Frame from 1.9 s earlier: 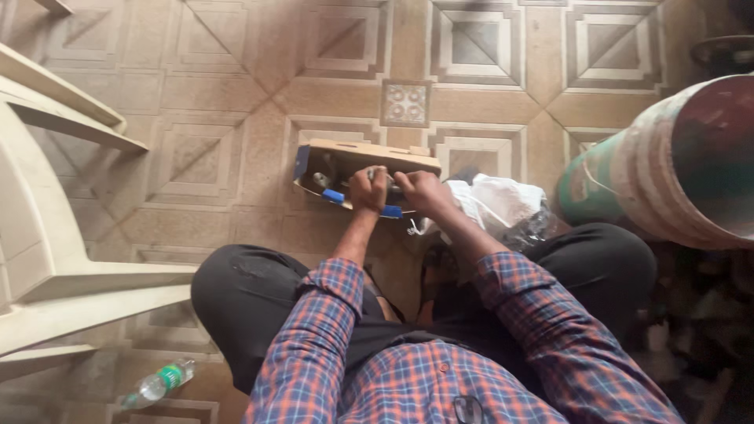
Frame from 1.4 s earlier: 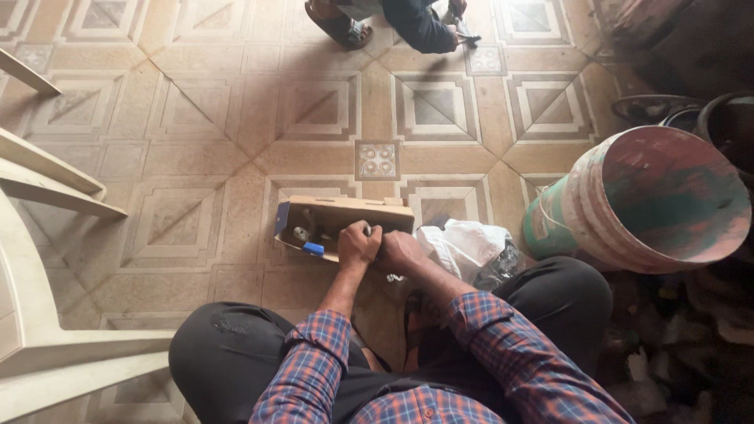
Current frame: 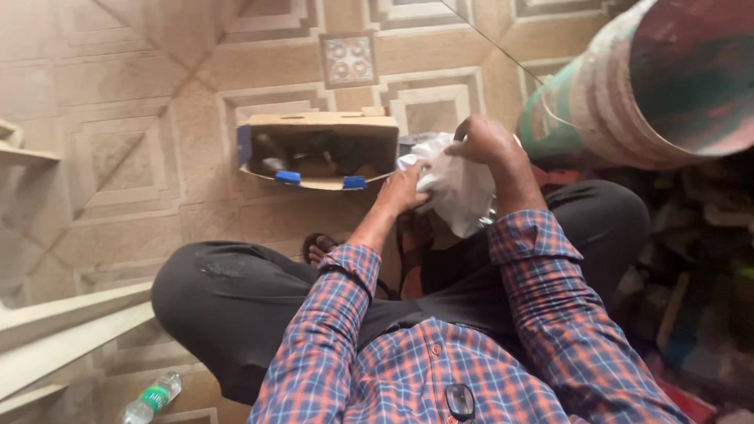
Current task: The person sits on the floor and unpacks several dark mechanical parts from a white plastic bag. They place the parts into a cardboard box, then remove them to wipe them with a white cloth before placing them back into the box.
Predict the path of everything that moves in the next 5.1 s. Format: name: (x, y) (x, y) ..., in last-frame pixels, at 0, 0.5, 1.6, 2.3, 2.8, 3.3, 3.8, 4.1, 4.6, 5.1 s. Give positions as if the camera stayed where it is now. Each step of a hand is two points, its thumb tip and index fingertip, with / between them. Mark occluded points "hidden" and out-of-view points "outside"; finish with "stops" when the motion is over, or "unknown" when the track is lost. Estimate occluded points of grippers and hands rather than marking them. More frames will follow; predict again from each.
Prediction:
white plastic bag: (454, 183) (481, 147) (415, 123) stops
clear plastic bag of rags: (488, 216) (488, 216) (476, 181) (279, 251) outside outside (100, 366) (208, 181) (276, 184) (270, 161)
left hand: (430, 188)/(428, 161) (414, 139)/(425, 129) (436, 191)/(417, 169) (381, 138)/(349, 91) outside/(194, 423) outside outside (187, 158)/(158, 150) (263, 187)/(257, 188) (289, 199)/(284, 174)
right hand: (453, 154)/(460, 139) (524, 76)/(532, 80) (499, 149)/(507, 143) (404, 128)/(396, 90) unknown

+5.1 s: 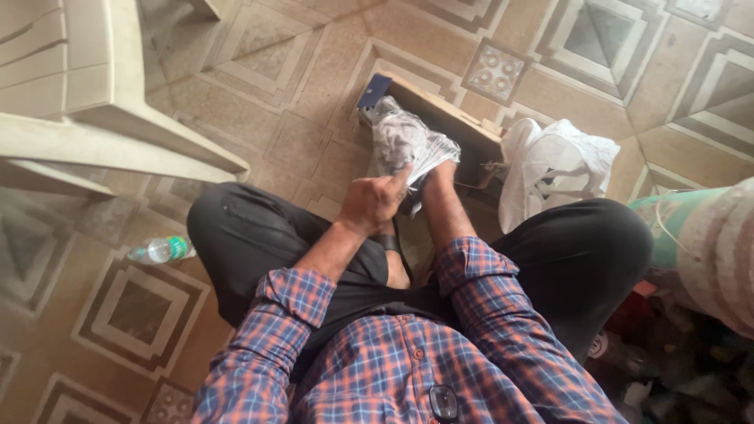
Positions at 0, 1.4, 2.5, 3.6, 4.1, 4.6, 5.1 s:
white plastic bag: (556, 168) (556, 168) (556, 168) (553, 170) (549, 182) (551, 192) (544, 233)
clear plastic bag of rags: (406, 141) (389, 150) (121, 276) hidden hidden hidden hidden
forked metal ball joint: hidden hidden hidden hidden hidden (601, 233) (537, 186)
left hand: (396, 180)/(405, 155) (399, 195)/(406, 181) (51, 328)/(63, 317) (473, 234)/(477, 213) (465, 230)/(490, 195) (496, 204)/(495, 198) (511, 178)/(520, 176)
right hand: (420, 133)/(416, 128) (371, 151)/(382, 130) (496, 135)/(499, 126) (564, 187)/(572, 186) (533, 181)/(536, 175) (603, 225)/(620, 234) (575, 202)/(577, 202)

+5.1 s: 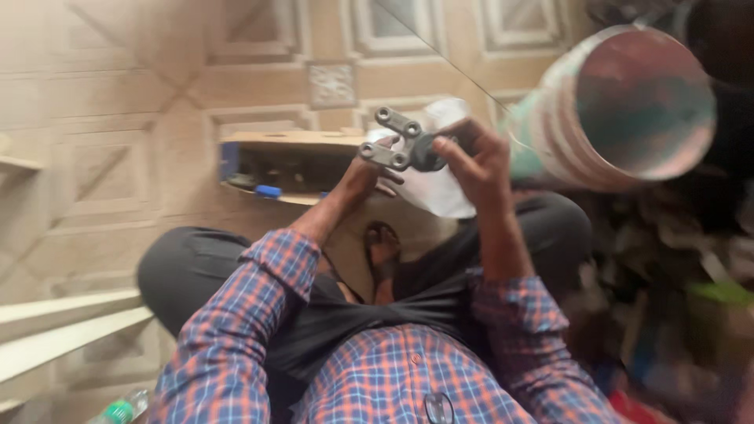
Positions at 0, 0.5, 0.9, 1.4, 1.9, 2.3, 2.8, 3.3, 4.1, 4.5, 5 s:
white plastic bag: (438, 177) (435, 138) (435, 138) (435, 138) (435, 138) (435, 138) (451, 151) (407, 158) (436, 162) (429, 177) (407, 191)
forked metal ball joint: (403, 141) (298, 156) (280, 152) (283, 157) (278, 161) (283, 174) (280, 169) stops
left hand: (390, 148)/(399, 144) (270, 138)/(288, 129) (270, 143)/(280, 129) (278, 146)/(285, 132) (259, 136)/(265, 141) (252, 145)/(248, 161) (299, 116)/(297, 112) (356, 141)/(356, 123) (406, 133)/(423, 114) (404, 142)/(422, 119) (378, 167)/(395, 148)
right hand: (438, 139)/(440, 138) (336, 154)/(331, 149) (310, 177)/(316, 167) (313, 177)/(325, 170) (335, 156)/(336, 142) (353, 178)/(360, 161) (475, 125)/(524, 117) (394, 164)/(381, 157) (406, 161)/(395, 156) (406, 152)/(400, 150) (394, 161)/(398, 158)

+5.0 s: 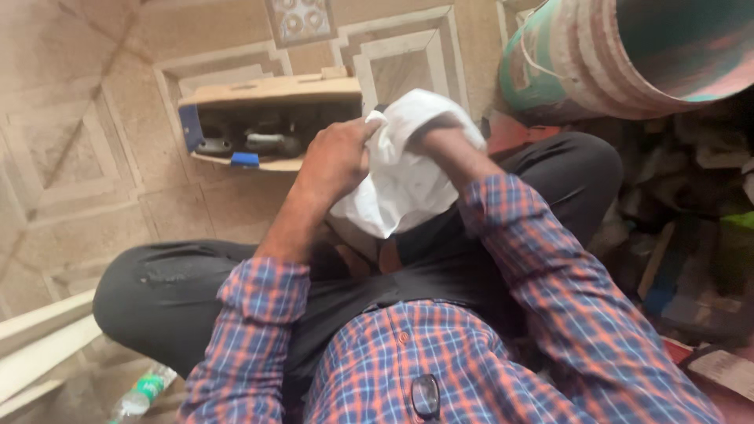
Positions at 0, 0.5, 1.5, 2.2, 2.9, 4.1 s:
white plastic bag: (406, 165) (399, 214) (416, 101) (416, 101) (416, 101) (406, 97)
dark ball joint with rubber boot: hidden (379, 206) (314, 138) (291, 120) (298, 131) hidden
left hand: (365, 149)/(385, 122) (346, 232)/(347, 204) (300, 115)/(318, 119) (281, 95)/(287, 113) (286, 104)/(292, 116) (392, 171)/(370, 132)
right hand: (387, 133)/(393, 126) (398, 201)/(386, 190) (342, 132)/(342, 135) (322, 122)/(332, 138) (326, 128)/(334, 143) (436, 86)/(462, 71)

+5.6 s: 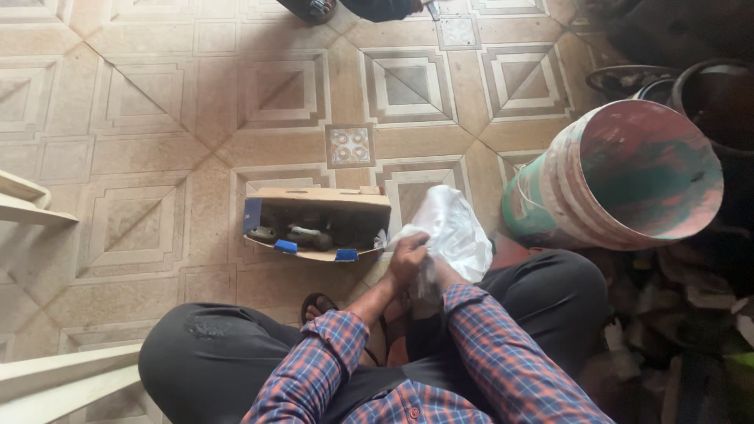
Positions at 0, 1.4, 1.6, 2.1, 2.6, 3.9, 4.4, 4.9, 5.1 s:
white plastic bag: (450, 236) (438, 240) (437, 238) (448, 253) (437, 239) (435, 234) (400, 190) (425, 216) (447, 225)
left hand: (424, 248)/(429, 242) (456, 235)/(455, 230) (462, 236)/(463, 229) (469, 252)/(471, 249) (469, 238)/(478, 228) (425, 209)/(430, 204) (363, 171)/(365, 160) (427, 194)/(427, 190) (457, 210)/(458, 205)
right hand: (403, 261)/(396, 255) (419, 231)/(407, 218) (419, 221)/(406, 209) (431, 223)/(421, 208) (466, 219)/(469, 200) (421, 186)/(406, 182) (365, 169)/(349, 168) (376, 200)/(360, 200) (372, 205)/(357, 205)

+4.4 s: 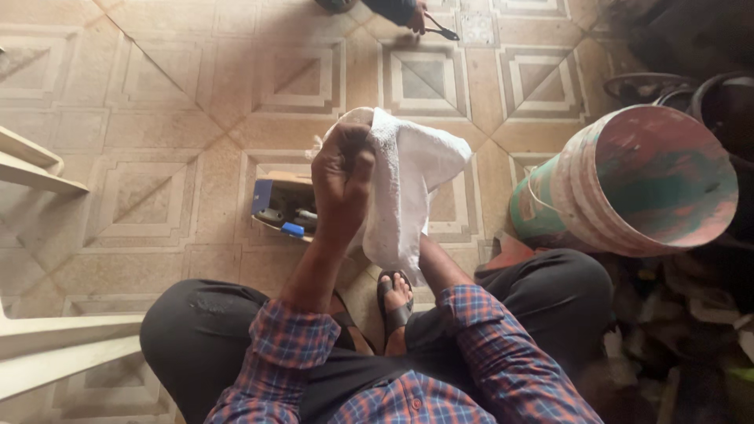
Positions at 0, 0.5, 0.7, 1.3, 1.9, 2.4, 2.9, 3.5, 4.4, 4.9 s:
white plastic bag: (406, 177) (430, 205) (450, 215) (434, 194) (421, 198) (410, 195) (416, 215) (421, 209) (409, 200) (410, 210)
left hand: (371, 154)/(374, 143) (433, 181)/(434, 177) (462, 199)/(463, 194) (379, 193)/(365, 168) (363, 179)/(396, 172) (360, 179)/(387, 172) (363, 183)/(374, 174) (382, 174)/(361, 181) (367, 160)/(363, 175) (376, 175)/(372, 168)
right hand: (372, 156)/(357, 154) (381, 188)/(366, 187) (378, 192)/(362, 191) (419, 171)/(403, 170) (433, 174)/(413, 172) (409, 182)/(390, 181) (422, 175)/(399, 173) (432, 183)/(407, 182) (423, 185)/(397, 185) (416, 175)/(390, 177)

